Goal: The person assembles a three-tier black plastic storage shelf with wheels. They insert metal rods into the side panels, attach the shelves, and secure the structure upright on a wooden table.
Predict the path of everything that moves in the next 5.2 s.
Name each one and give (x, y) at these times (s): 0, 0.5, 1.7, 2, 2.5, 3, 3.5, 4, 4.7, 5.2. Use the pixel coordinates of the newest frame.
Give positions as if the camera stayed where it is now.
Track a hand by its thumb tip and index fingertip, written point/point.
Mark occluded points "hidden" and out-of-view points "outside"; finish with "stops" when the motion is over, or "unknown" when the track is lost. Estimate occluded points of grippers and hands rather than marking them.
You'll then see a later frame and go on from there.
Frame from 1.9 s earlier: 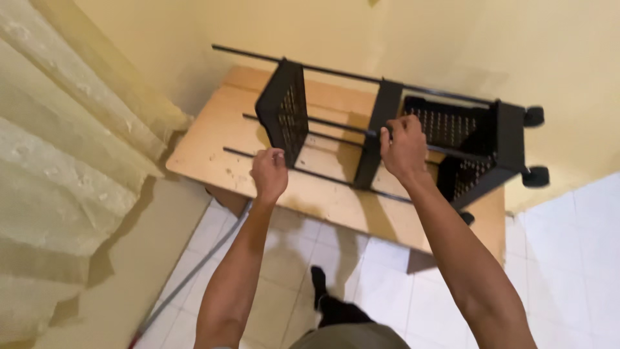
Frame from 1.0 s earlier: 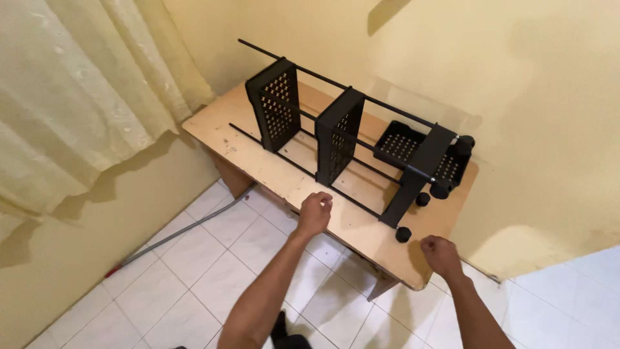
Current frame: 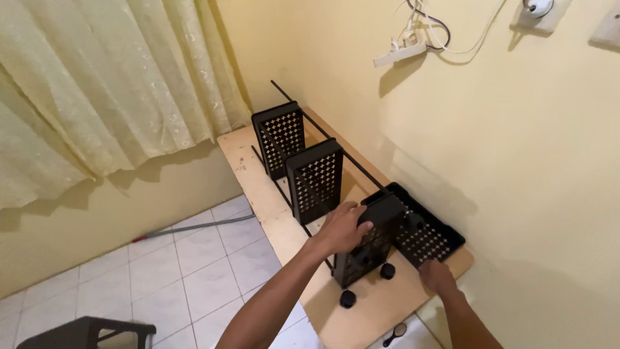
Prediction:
black metal rod: hidden hidden hidden (394, 227) (395, 148) (256, 151) (233, 191) (206, 195) (159, 136) (190, 119)
left hand: (370, 224)/(363, 206) (361, 211)/(351, 218) (365, 211)/(350, 215) (363, 209)/(348, 214) (365, 208)/(356, 201) (275, 190)/(266, 175) (227, 219)/(231, 214) (188, 216)/(190, 209) (167, 138)/(171, 136) (199, 121)/(203, 124)
right hand: (419, 267)/(420, 269) (411, 255)/(407, 244) (402, 264)/(403, 261) (408, 253)/(410, 254) (412, 189)/(408, 188) (295, 189)/(293, 187) (242, 218)/(243, 214) (227, 175)/(228, 170) (200, 148)/(205, 157) (215, 131)/(222, 130)

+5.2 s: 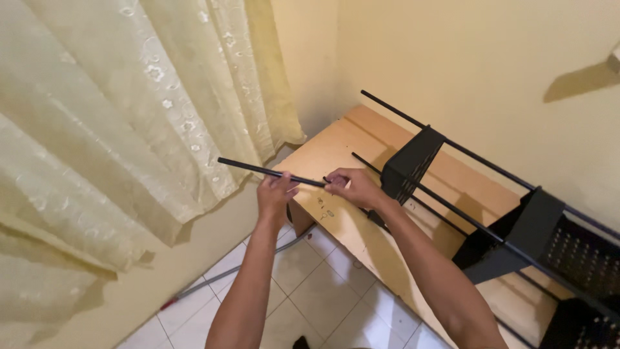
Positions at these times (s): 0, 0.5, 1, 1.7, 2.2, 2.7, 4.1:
black wheeled shelf frame: (509, 238) (509, 238) (507, 237) (511, 243) (501, 223) (510, 234) (488, 221)
black metal rod: (273, 173) (298, 141) (330, 144) (344, 138) (334, 141) (347, 134) (307, 155)
left hand: (286, 172)/(288, 173) (317, 157)/(320, 149) (340, 151)/(358, 146) (365, 152)/(377, 151) (352, 154)/(364, 153) (358, 151)/(368, 155) (316, 167)/(330, 166)
right hand: (326, 187)/(328, 181) (336, 164)/(335, 164) (402, 125)/(406, 126) (427, 129)/(436, 132) (368, 161)/(370, 154) (383, 174)/(381, 164) (351, 191)/(352, 177)

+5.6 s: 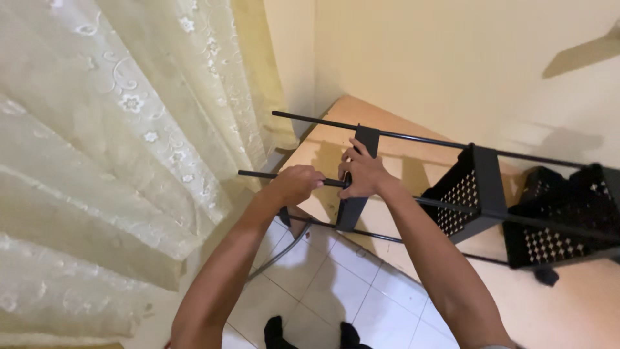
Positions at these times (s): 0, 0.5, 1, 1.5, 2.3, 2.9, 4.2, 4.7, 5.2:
black wheeled shelf frame: (467, 194) (461, 187) (462, 188) (465, 187) (459, 188) (460, 187) (464, 190) (471, 188) (452, 204)
black metal rod: (293, 178) (292, 172) (292, 173) (295, 173) (294, 176) (293, 177) (294, 177) (288, 179) (279, 200)
left hand: (322, 181)/(323, 177) (321, 183)/(319, 182) (321, 183)/(324, 177) (328, 182)/(325, 184) (332, 185)/(329, 185) (331, 186)/(329, 186) (323, 184)/(327, 181) (328, 188)/(339, 156) (337, 182)/(324, 181)
right hand: (345, 196)/(344, 176) (348, 155)/(361, 131) (356, 142)/(375, 127) (356, 142)/(375, 126) (352, 145)/(371, 129) (351, 145)/(370, 129) (351, 150)/(367, 133) (408, 164)/(415, 161) (453, 184)/(484, 165)

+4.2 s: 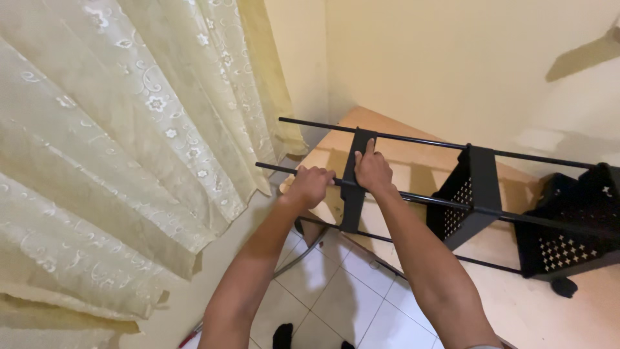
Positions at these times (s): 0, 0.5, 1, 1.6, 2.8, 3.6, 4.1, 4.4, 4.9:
black wheeled shelf frame: (465, 199) (465, 191) (446, 205) (431, 213) (438, 193) (427, 170) (432, 154) stops
black metal rod: (300, 174) (294, 175) (284, 194) (282, 284) outside (602, 301) outside outside outside
black perforated plastic tray: (564, 199) (564, 199) (564, 199) (564, 199) (564, 199) (564, 199) (564, 199) (564, 199) (561, 212)
left hand: (327, 182)/(331, 181) (330, 185)/(343, 157) (340, 182)/(329, 181) (334, 219)/(317, 197) (418, 301)/(428, 266) (477, 265)/(471, 236) (515, 232)/(500, 206) (518, 231)/(501, 207) (515, 235)/(501, 206)
right hand: (356, 154)/(373, 140) (408, 169)/(417, 167) (454, 192)/(486, 176) (454, 207)/(461, 186) (458, 179)/(487, 150) (520, 195)/(507, 191) (615, 218)/(596, 225) (598, 240)/(591, 240) (591, 260)/(590, 245)

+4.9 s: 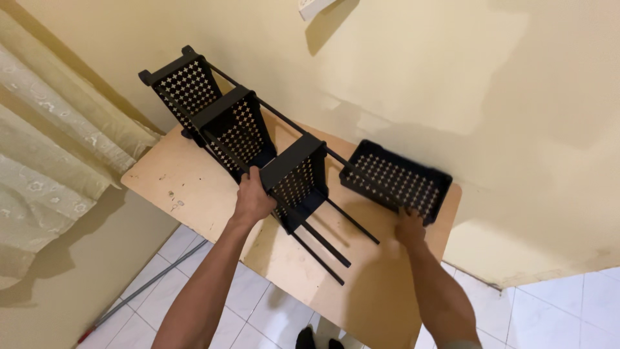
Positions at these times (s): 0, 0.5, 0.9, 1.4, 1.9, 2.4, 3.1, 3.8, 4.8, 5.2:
black wheeled shelf frame: (234, 131) (236, 131) (228, 131) (228, 131) (228, 131) (228, 131) (231, 129) (232, 127) (168, 191) (168, 196)
black metal rod: (360, 175) (361, 169) (340, 159) (340, 159) (340, 159) (340, 159) (344, 158) (356, 152) (317, 133) (313, 130)
black perforated plastic tray: (396, 181) (403, 203) (410, 215) (391, 251) (377, 261) (372, 238) (365, 232) (370, 224) (372, 174) (371, 166)
left hand: (273, 199)/(259, 174) (279, 196)/(247, 156) (323, 239)/(306, 224) (384, 264)/(351, 221) (364, 272)/(347, 247) (361, 264)/(342, 238) (317, 228)/(324, 217) (332, 222)/(348, 217) (355, 192)/(365, 179) (354, 189)/(366, 173)
right hand: (398, 222)/(402, 209) (397, 234)/(399, 233) (401, 244)/(407, 242) (383, 285)/(391, 281) (370, 278)/(373, 267) (376, 216)/(372, 212) (384, 213)/(379, 205) (394, 206)/(384, 203) (387, 145)/(373, 156) (390, 149)/(388, 144)

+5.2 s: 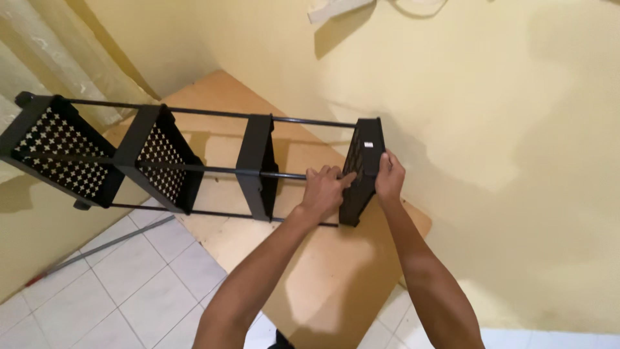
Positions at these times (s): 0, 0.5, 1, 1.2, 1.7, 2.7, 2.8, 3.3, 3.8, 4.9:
left hand: (341, 189)/(355, 175) (348, 178)/(355, 170) (352, 176)/(357, 171) (351, 176)/(358, 170) (352, 177)/(360, 171) (356, 180)/(352, 182) (357, 180)/(351, 182) (351, 168)/(347, 170) (346, 132)/(348, 131) (351, 127)/(350, 129)
right hand: (385, 155)/(385, 150) (384, 152)/(380, 145) (385, 152)/(381, 145) (385, 152)/(382, 144) (384, 153)/(381, 145) (383, 159)/(381, 151) (384, 158)/(381, 151) (375, 152)/(370, 149) (376, 131)/(380, 128) (376, 129)/(377, 126)

